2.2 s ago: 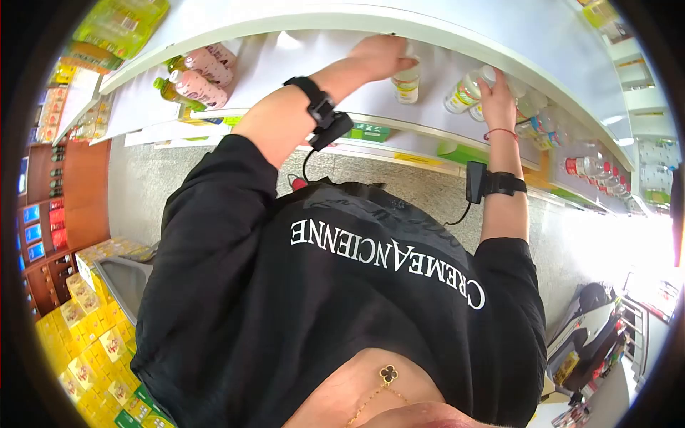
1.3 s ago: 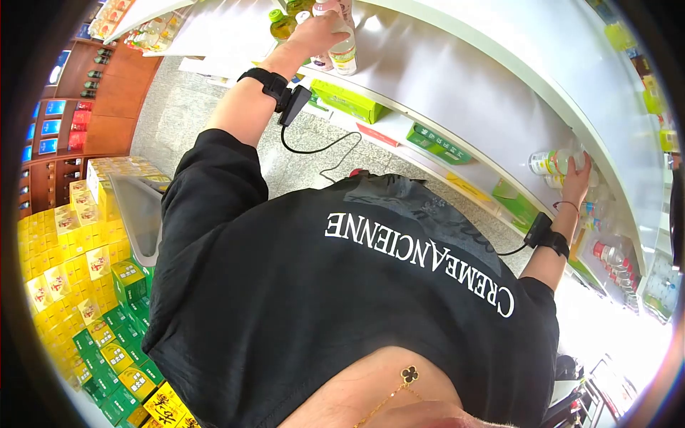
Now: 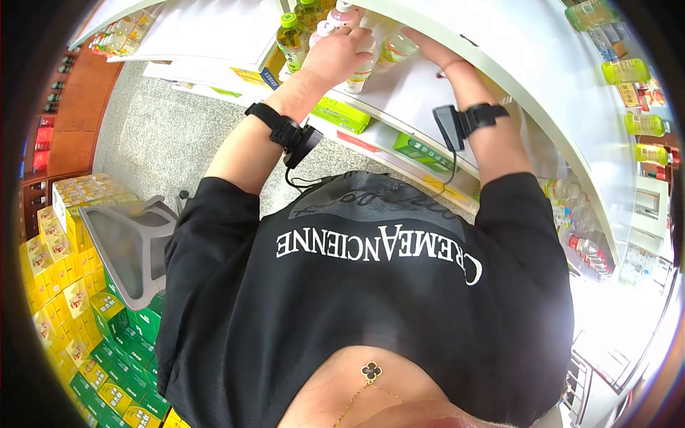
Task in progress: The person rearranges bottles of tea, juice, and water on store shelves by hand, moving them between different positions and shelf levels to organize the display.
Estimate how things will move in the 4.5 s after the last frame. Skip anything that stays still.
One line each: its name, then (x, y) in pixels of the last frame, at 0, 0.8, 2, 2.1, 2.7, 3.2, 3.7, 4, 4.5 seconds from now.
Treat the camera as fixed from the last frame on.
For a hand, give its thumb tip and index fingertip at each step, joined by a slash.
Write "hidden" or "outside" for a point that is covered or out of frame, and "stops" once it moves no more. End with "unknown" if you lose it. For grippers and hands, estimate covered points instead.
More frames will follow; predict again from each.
pale drink bottle with yellow-green label: (394, 48) hidden (372, 37) stops
pale drink bottle with yellow-green label: (555, 188) (555, 188) (552, 188) (546, 179) (422, 47) hidden hidden hidden hidden
left hand: (370, 56)/(367, 35) (368, 56)/(365, 30) (360, 55)/(361, 31) (356, 50)/(361, 27) (364, 63)/(363, 26) (351, 62)/(357, 32) (353, 61)/(361, 31) (361, 64)/(365, 31) (373, 57)/(374, 32)
right hand: (402, 27)/(415, 15) (376, 20)/(381, 26) (562, 176)/(570, 171) (554, 164)/(562, 155) (436, 20)/(448, 10) outside outside (432, 58)/(440, 57) (563, 192)/(567, 191)

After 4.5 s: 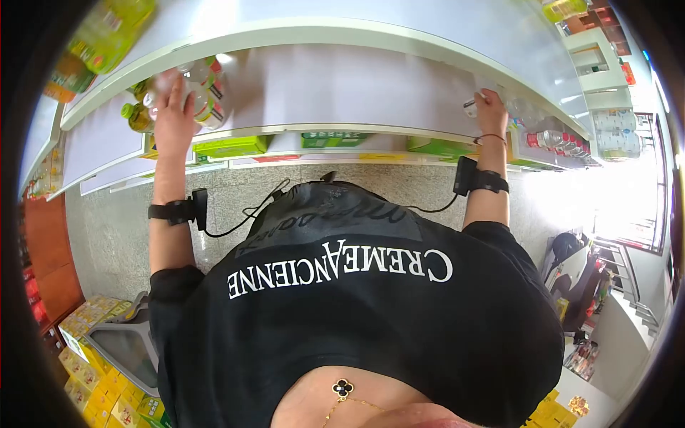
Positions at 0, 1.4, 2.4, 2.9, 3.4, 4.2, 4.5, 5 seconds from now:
pale drink bottle with green and red label: (476, 107) (323, 65) hidden hidden hidden hidden hidden hidden
left hand: (192, 96)/(183, 76) (195, 121)/(171, 98) (183, 129)/(169, 100) (186, 127)/(171, 97) (197, 112)/(182, 90) (440, 93)/(427, 76) (514, 111)/(514, 97) (518, 113)/(517, 101)
right hand: (475, 94)/(482, 91) (335, 35)/(338, 20) (229, 20)/(236, 7) (234, 22)/(242, 11) (379, 58)/(387, 55) (534, 108)/(538, 107) (531, 111)/(537, 108) (532, 117)/(539, 111)

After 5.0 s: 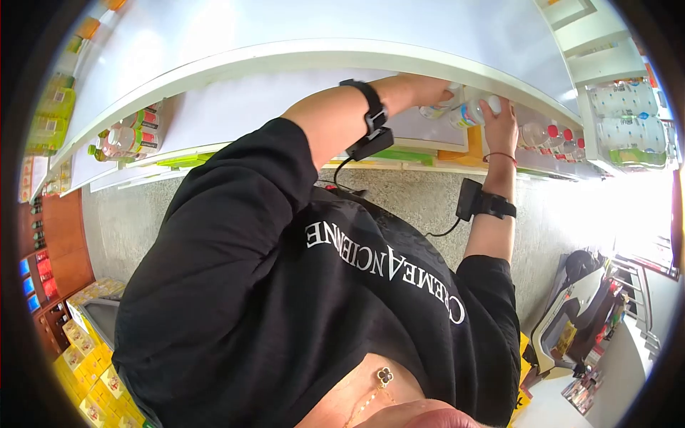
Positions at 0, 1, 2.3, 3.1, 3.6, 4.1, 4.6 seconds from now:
clear bottle with blue label: (440, 105) (144, 136) stops
clear bottle with blue label: (473, 112) (354, 93) hidden (157, 117) stops
left hand: (452, 99)/(453, 82) (132, 138)/(128, 118) (128, 140)/(120, 121) (140, 137)/(125, 116) (222, 145)/(207, 121) (376, 193)/(371, 163) (539, 167)/(539, 141)
right hand: (482, 102)/(498, 93) (359, 71)/(379, 55) (120, 107)/(119, 90) (348, 121)/(357, 109) (488, 172)/(490, 165) (534, 192)/(538, 184) (570, 145)/(574, 137)

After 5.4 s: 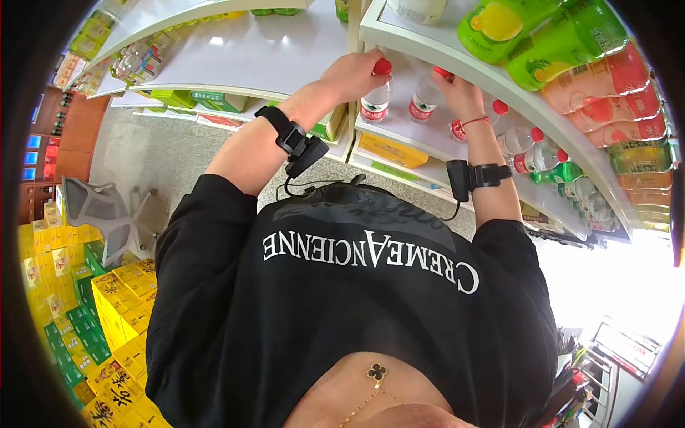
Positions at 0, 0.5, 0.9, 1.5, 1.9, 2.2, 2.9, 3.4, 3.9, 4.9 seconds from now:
red-capped water bottle: (376, 95) (375, 94) (380, 96) (380, 96) (380, 97) (386, 83) (383, 85) (382, 95) stops
red-capped water bottle: (426, 96) (393, 75) (392, 71) (391, 65) stops
red-capped water bottle: (467, 126) (467, 126) (467, 126) (475, 122) (462, 108) hidden hidden hidden hidden hidden
red-capped water bottle: (518, 140) (518, 140) (518, 140) (518, 140) (518, 140) (518, 140) (514, 143) (510, 145) (497, 130) hidden
right hand: (433, 74)/(441, 68) (394, 49)/(398, 33) (388, 48)/(392, 43) (496, 111)/(504, 106) (476, 78)/(485, 67) (441, 53)/(450, 41) (424, 45)/(433, 35) (534, 134)/(542, 123) (511, 108)/(516, 99) (432, 50)/(436, 42)

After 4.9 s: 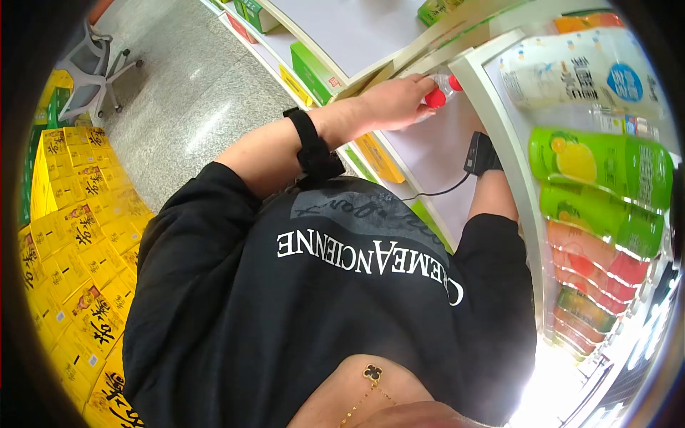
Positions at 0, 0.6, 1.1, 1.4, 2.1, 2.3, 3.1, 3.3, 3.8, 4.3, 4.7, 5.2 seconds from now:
red-capped water bottle: hidden hidden hidden hidden (456, 147) (438, 143) (427, 136) stops
red-capped water bottle: (501, 254) (501, 254) (501, 254) (501, 254) (501, 254) (501, 254) (501, 254) (495, 257) (498, 244) (456, 136) (453, 112) (448, 123)
left hand: (434, 112)/(429, 94) (434, 109)/(433, 86) (433, 110)/(431, 91) (435, 110)/(432, 92) (432, 111)/(431, 90) (431, 108)/(428, 87) (427, 101)/(419, 81) (426, 100)/(418, 80) (434, 109)/(424, 87) (435, 111)/(429, 91) (436, 110)/(431, 90) (427, 109)/(420, 82)
right hand: (481, 104)/(489, 100) (514, 206)/(520, 201) (491, 125)/(500, 123) (483, 111)/(492, 110) (471, 140)/(482, 133) (448, 140)/(459, 132) (471, 190)/(489, 175) (515, 253)/(525, 250) (519, 240)/(528, 236) (478, 127)/(489, 117) (466, 104)/(476, 95) (494, 170)/(497, 161)

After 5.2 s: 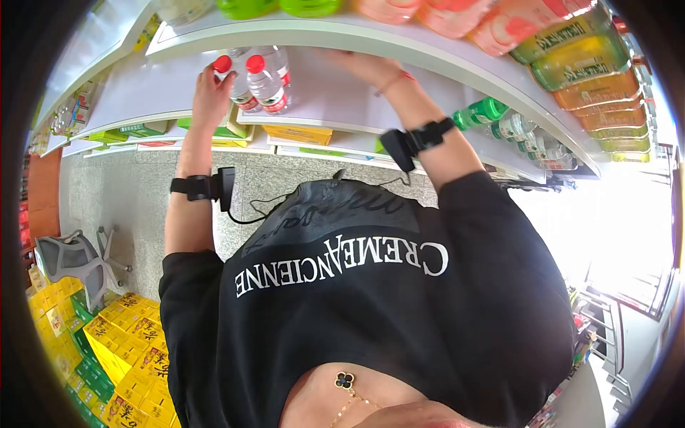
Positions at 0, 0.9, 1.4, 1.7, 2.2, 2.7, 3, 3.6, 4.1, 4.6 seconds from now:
green soda bottle: (478, 113) (473, 111) (339, 64) (299, 49) (295, 51) stops
water bottle with dark green label: (510, 126) (510, 126) (510, 126) (510, 126) (510, 126) (510, 126) (510, 126) (510, 126) (508, 134) (415, 98)
left hand: (234, 74)/(218, 66) (265, 68)/(253, 52) (258, 71)/(252, 57) (255, 72)/(250, 54) (253, 73)/(252, 57) (264, 73)/(254, 56) (270, 68)/(255, 50) (506, 122)/(494, 108) (538, 122)/(539, 115) (436, 81)/(431, 61)
right hand: (322, 47)/(325, 38) (486, 92)/(486, 87) (342, 44)/(347, 36) (298, 26)/(307, 19) (279, 25)/(288, 20) (406, 68)/(411, 72) (532, 125)/(538, 121) (550, 128)/(556, 120) (541, 125)/(546, 119) (532, 118)/(541, 107)

